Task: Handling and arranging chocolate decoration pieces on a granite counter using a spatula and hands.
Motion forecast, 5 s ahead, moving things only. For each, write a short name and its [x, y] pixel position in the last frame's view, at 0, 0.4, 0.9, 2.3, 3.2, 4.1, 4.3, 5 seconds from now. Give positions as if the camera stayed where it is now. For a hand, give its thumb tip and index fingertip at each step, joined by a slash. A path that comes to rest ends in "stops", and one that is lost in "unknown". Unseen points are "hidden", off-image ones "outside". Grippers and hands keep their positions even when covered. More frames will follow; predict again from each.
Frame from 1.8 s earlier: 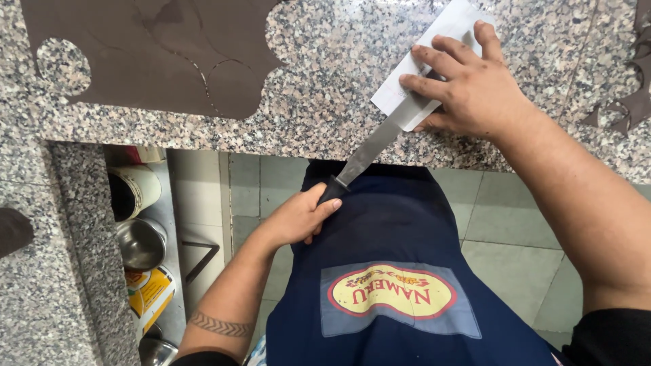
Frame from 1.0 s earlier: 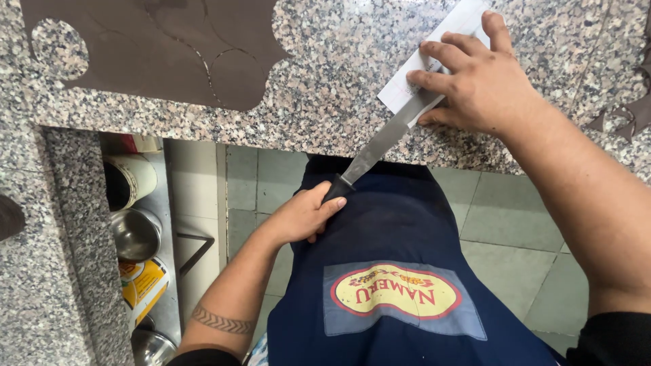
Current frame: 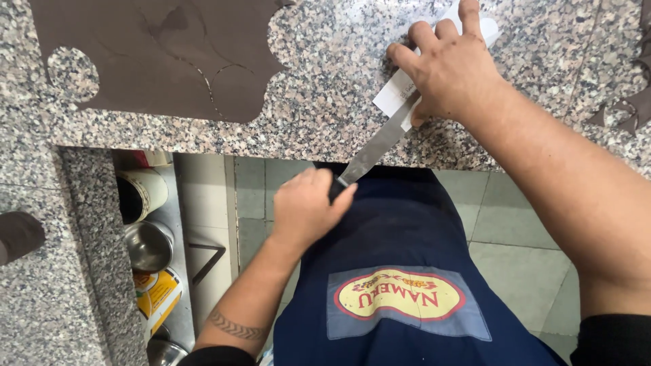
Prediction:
metal spatula with black handle: [381, 141] [405, 108] [411, 107] [412, 110] [408, 110] stops
folded white paper with handwriting: [404, 81] [404, 85] [437, 66] stops
left hand: [356, 192]/[331, 186] [406, 160]/[410, 131] [403, 156]/[409, 131] [396, 159]/[411, 134] [394, 158]/[411, 132] [393, 160]/[410, 134] stops
right hand: [422, 121]/[396, 50] [424, 120]/[395, 51] [439, 142]/[456, 100] [457, 129]/[468, 93] [493, 77]/[496, 48] [491, 75]/[490, 48] [488, 74]/[491, 47] [484, 78]/[496, 44]

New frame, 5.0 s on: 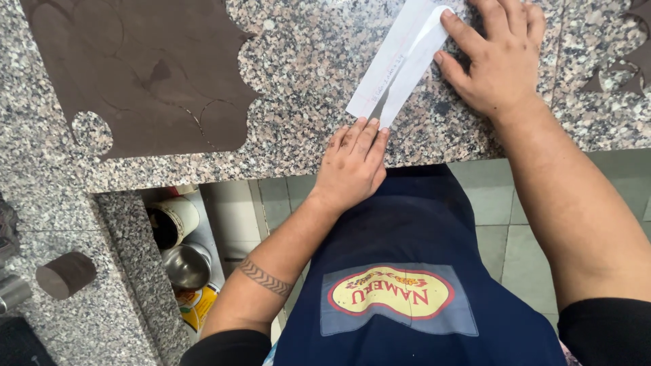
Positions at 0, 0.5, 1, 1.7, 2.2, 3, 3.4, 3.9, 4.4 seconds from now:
right hand: [450, 65]/[454, 29] [451, 65]/[454, 31] [442, 75]/[454, 32] [451, 68]/[452, 33] [436, 83]/[446, 41] [421, 125]/[423, 83] [453, 80]/[463, 41] [420, 127]/[423, 82] [407, 144]/[402, 115]

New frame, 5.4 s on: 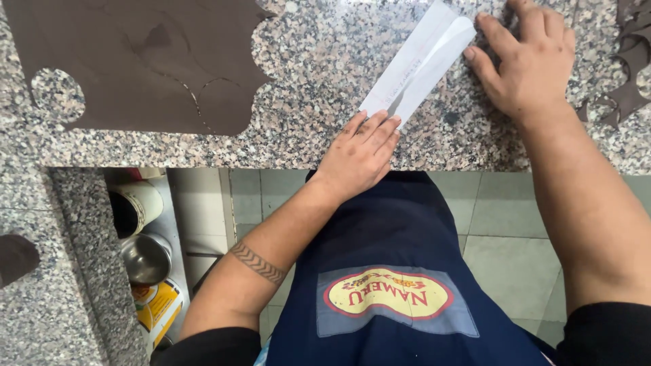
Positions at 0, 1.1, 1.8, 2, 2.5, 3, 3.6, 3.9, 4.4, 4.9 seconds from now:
metal spatula with black handle: [395, 106] [405, 112] [384, 141] [385, 139] [387, 140] [384, 136] [389, 141] [392, 147] [395, 146] [378, 129]
folded white paper with handwriting: [418, 63] [418, 63] [418, 63] [425, 63] [426, 63] [424, 63] [432, 71] [439, 76] stops
left hand: [389, 157]/[395, 132] [388, 151]/[405, 123] [351, 202]/[340, 181] [353, 199]/[342, 179] [334, 197]/[346, 169] [345, 198]/[345, 166] [352, 204]/[351, 171] [355, 208]/[354, 175] [351, 205]/[352, 170] [344, 203]/[341, 174]
right hand: [474, 62]/[488, 31] [462, 76]/[457, 57] [458, 79]/[455, 58] [463, 83]/[453, 51] [469, 97]/[453, 79] [460, 115]/[453, 82] [461, 120]/[451, 90] [462, 121]/[453, 93] [471, 114]/[485, 80] [458, 115]/[439, 92]

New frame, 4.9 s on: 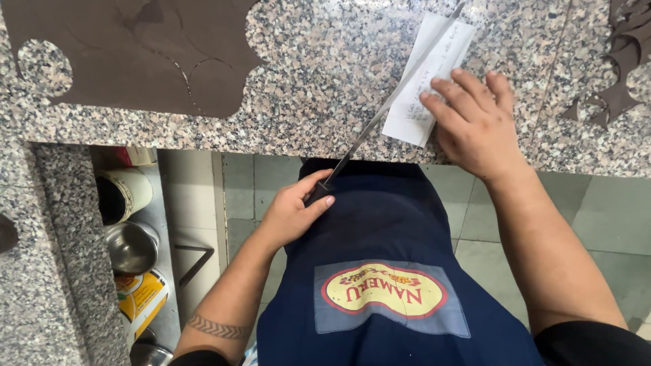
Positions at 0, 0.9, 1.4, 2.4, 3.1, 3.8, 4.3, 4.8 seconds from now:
metal spatula with black handle: [368, 129] [385, 138] [385, 136] [328, 43] stops
folded white paper with handwriting: [427, 79] [435, 68] [433, 65] [439, 55] [446, 60] [439, 59] [437, 61] [435, 65]
left hand: [331, 202]/[328, 173] [344, 205]/[342, 176] [341, 195]/[343, 176] [390, 136]/[393, 103] [388, 154]/[393, 122] [399, 151]/[400, 114] [398, 151]/[400, 115] [404, 151]/[404, 115]
right hand: [445, 120]/[429, 97] [444, 114]/[443, 106] [433, 108]/[453, 91] [433, 112]/[435, 92] [440, 114]/[434, 93] [415, 135]/[416, 109] [473, 97]/[486, 72] [489, 82]/[495, 60]

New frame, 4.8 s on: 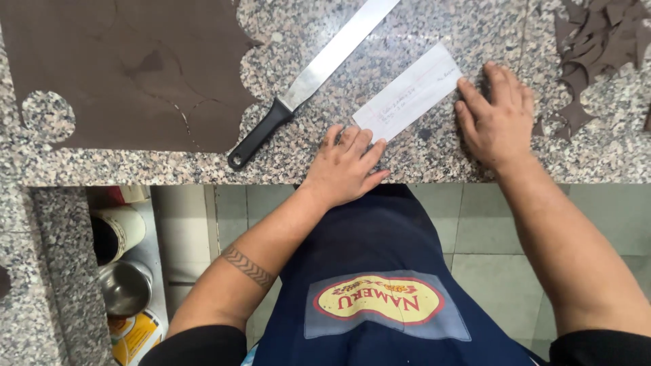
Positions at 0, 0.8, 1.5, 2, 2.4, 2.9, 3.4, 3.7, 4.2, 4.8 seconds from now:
metal spatula with black handle: [313, 77] [313, 77] [313, 77] [327, 110] [345, 150] [358, 160] [363, 166] [363, 173] [367, 177] [376, 170]
folded white paper with handwriting: [408, 94] [426, 74] [405, 103] [405, 103] [405, 103] [405, 103] [400, 106] [406, 113] [431, 98] [427, 97]
left hand: [388, 171]/[385, 139] [449, 137]/[446, 96] [354, 189]/[351, 159] [300, 165]/[291, 131] [314, 222]/[310, 188] [324, 226]/[323, 192] [325, 229]/[328, 195] [324, 230]/[329, 198] [328, 234]/[333, 201] [354, 217]/[348, 218]
right hand: [462, 104]/[465, 84] [466, 109]/[468, 86] [467, 105]/[468, 86] [432, 142]/[433, 116] [413, 154]/[407, 134] [412, 155]/[403, 136] [415, 154]/[403, 134] [408, 154]/[399, 133] [362, 132]/[356, 91] [357, 141]/[347, 94]

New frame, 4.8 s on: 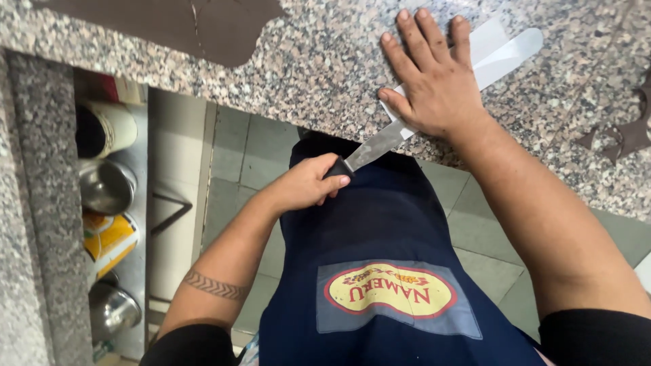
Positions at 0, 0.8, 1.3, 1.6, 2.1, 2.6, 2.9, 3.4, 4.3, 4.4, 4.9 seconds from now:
metal spatula with black handle: [388, 137] [385, 143] [393, 134] [389, 127] [389, 125] [392, 124] [393, 124] [394, 122] [387, 125] [387, 124] [418, 141]
folded white paper with handwriting: [482, 56] [460, 53] [455, 52] [455, 50] [446, 50] [450, 47] [452, 48] [445, 45] [444, 48] [444, 48] [443, 61]
left hand: [347, 180]/[341, 180] [335, 191]/[327, 194] [350, 181]/[338, 185] [346, 168]/[336, 171] [346, 166]/[336, 171] [348, 170]/[333, 174] [349, 171]/[337, 175] [355, 167]/[338, 172] [337, 171]/[323, 170] [337, 173]/[320, 172] [376, 186]/[356, 182]
right hand: [380, 93]/[387, 36] [376, 91]/[386, 37] [373, 91]/[384, 36] [374, 89]/[381, 33] [364, 88]/[378, 25] [367, 79]/[383, 17] [367, 78]/[384, 21] [370, 77]/[382, 27] [376, 67]/[380, 25] [377, 66]/[381, 25] [369, 67]/[374, 23]

